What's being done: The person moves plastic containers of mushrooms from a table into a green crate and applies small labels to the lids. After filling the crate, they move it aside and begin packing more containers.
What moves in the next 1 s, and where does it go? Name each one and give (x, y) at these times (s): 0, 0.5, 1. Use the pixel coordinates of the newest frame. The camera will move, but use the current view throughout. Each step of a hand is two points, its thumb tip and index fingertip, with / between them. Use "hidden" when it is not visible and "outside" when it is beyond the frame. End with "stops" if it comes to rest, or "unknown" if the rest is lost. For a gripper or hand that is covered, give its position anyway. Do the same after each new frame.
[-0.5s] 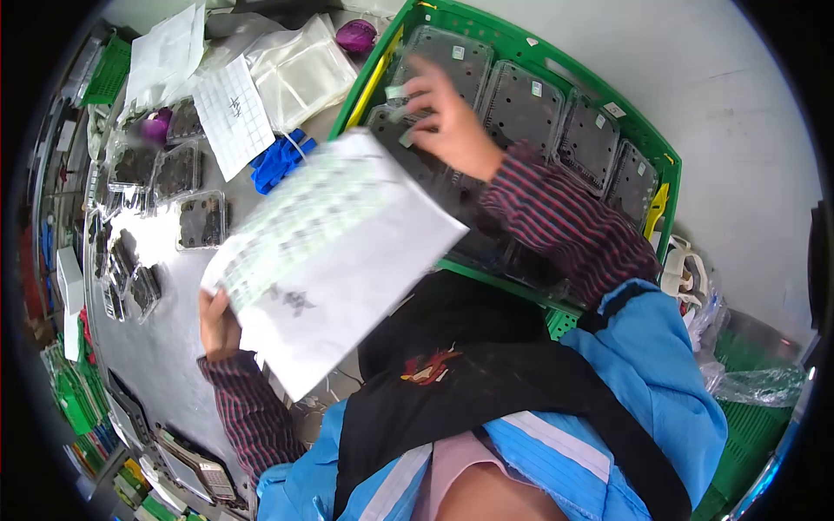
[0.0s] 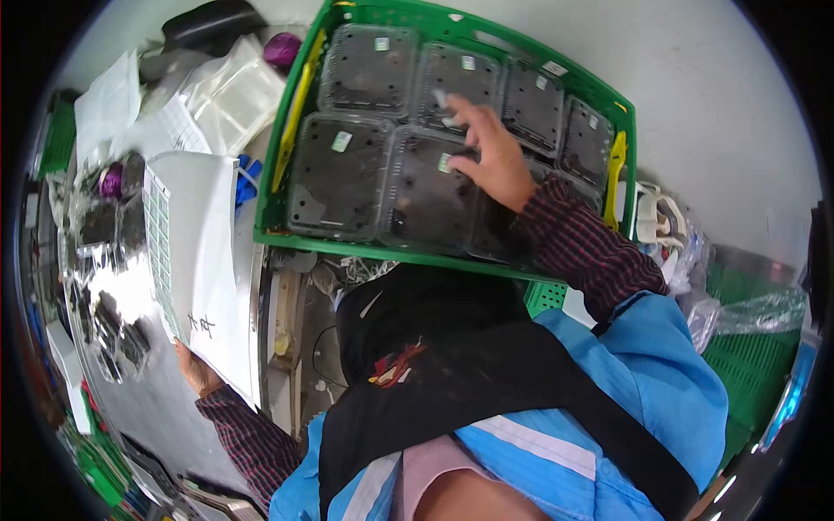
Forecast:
white sheet of sticker labels: (202, 267) (210, 244) (160, 305)
small green and white label: (451, 121) (523, 182) (523, 182)
small green and white label: (440, 98) (528, 157) (583, 205)
left hand: (181, 342)/(181, 321) (175, 323)/(176, 299) (169, 369)/(175, 367)
right hand: (468, 156)/(460, 103) (574, 175)/(582, 158) (629, 184)/(644, 176)

